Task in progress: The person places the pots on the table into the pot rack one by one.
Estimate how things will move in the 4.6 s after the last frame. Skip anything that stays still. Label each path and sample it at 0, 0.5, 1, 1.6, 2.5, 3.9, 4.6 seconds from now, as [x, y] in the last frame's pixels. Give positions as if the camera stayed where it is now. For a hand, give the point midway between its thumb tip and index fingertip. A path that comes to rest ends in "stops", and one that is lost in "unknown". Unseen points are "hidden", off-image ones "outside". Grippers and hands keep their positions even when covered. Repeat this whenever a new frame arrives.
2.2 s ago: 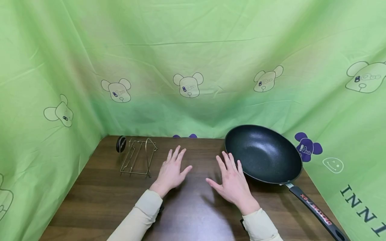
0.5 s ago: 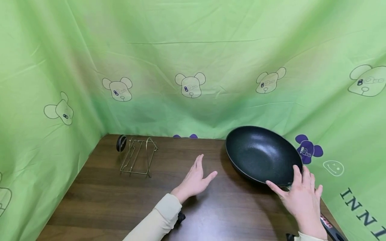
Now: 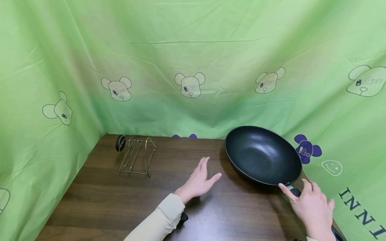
black wok with long handle: [264, 155] [263, 155] [264, 156] [267, 157] [272, 157] [276, 158] [276, 159]
left hand: [224, 164] [225, 166] [224, 166] [229, 167] [246, 174] [279, 187] [288, 193]
right hand: [303, 182] [306, 195] [308, 200] [297, 204] [284, 204] [276, 209] [274, 211]

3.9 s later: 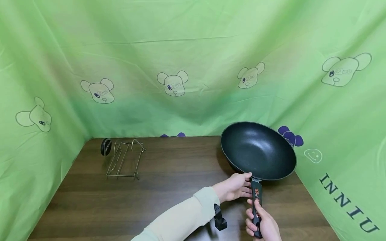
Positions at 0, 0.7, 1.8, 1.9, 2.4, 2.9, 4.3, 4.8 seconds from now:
black wok with long handle: [259, 151] [259, 151] [259, 150] [259, 150] [259, 150] [259, 150] [264, 148] [266, 144]
left hand: [263, 178] [272, 183] [272, 186] [273, 186] [271, 186] [270, 185] [272, 184] [274, 182]
right hand: [262, 199] [260, 202] [261, 205] [261, 206] [262, 207] [260, 207] [260, 207] [261, 204]

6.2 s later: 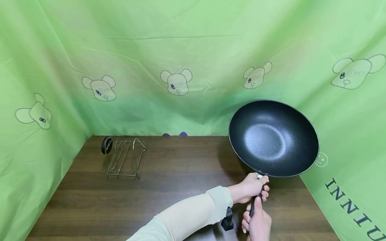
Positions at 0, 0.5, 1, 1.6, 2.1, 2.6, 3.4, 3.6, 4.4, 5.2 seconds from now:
black wok with long handle: [274, 139] [271, 136] [269, 134] [269, 133] [270, 134] [269, 133] [262, 129] [260, 128] [256, 125] [251, 123]
left hand: [278, 180] [275, 177] [272, 173] [273, 175] [273, 176] [273, 176] [269, 173] [267, 171] [264, 171] [261, 169]
right hand: [263, 202] [261, 200] [260, 198] [259, 198] [259, 199] [259, 199] [256, 198] [255, 196] [252, 196] [249, 194]

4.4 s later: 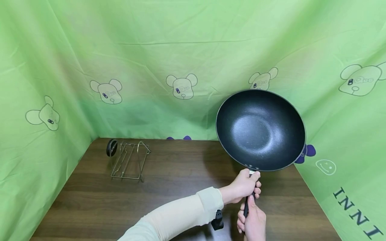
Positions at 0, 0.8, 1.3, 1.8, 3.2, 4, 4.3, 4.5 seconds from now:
black wok with long handle: [261, 130] [257, 127] [254, 126] [252, 125] [241, 123] [230, 126] [228, 127] [227, 128]
left hand: [270, 177] [266, 175] [264, 174] [262, 173] [253, 169] [247, 170] [244, 171] [243, 171]
right hand: [257, 202] [254, 201] [252, 199] [250, 199] [242, 195] [238, 197] [235, 199] [234, 199]

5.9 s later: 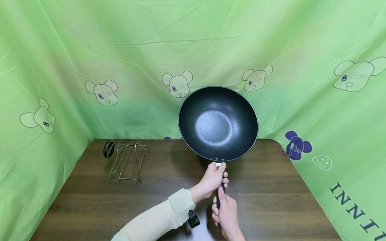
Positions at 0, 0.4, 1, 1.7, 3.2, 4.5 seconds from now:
black wok with long handle: [218, 124] [219, 124] [218, 123] [216, 123] [209, 119] [202, 118]
left hand: [235, 166] [235, 165] [234, 164] [233, 164] [227, 161] [222, 160]
right hand: [228, 195] [227, 194] [227, 194] [225, 193] [220, 190] [215, 190]

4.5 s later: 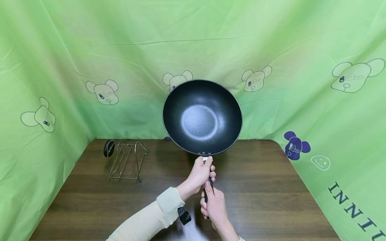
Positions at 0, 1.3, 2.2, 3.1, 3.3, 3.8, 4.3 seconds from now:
black wok with long handle: [203, 118] [198, 118] [195, 118] [191, 118] stops
left hand: [222, 159] [218, 160] [216, 159] [212, 158] stops
right hand: [215, 189] [211, 190] [209, 190] [206, 189] stops

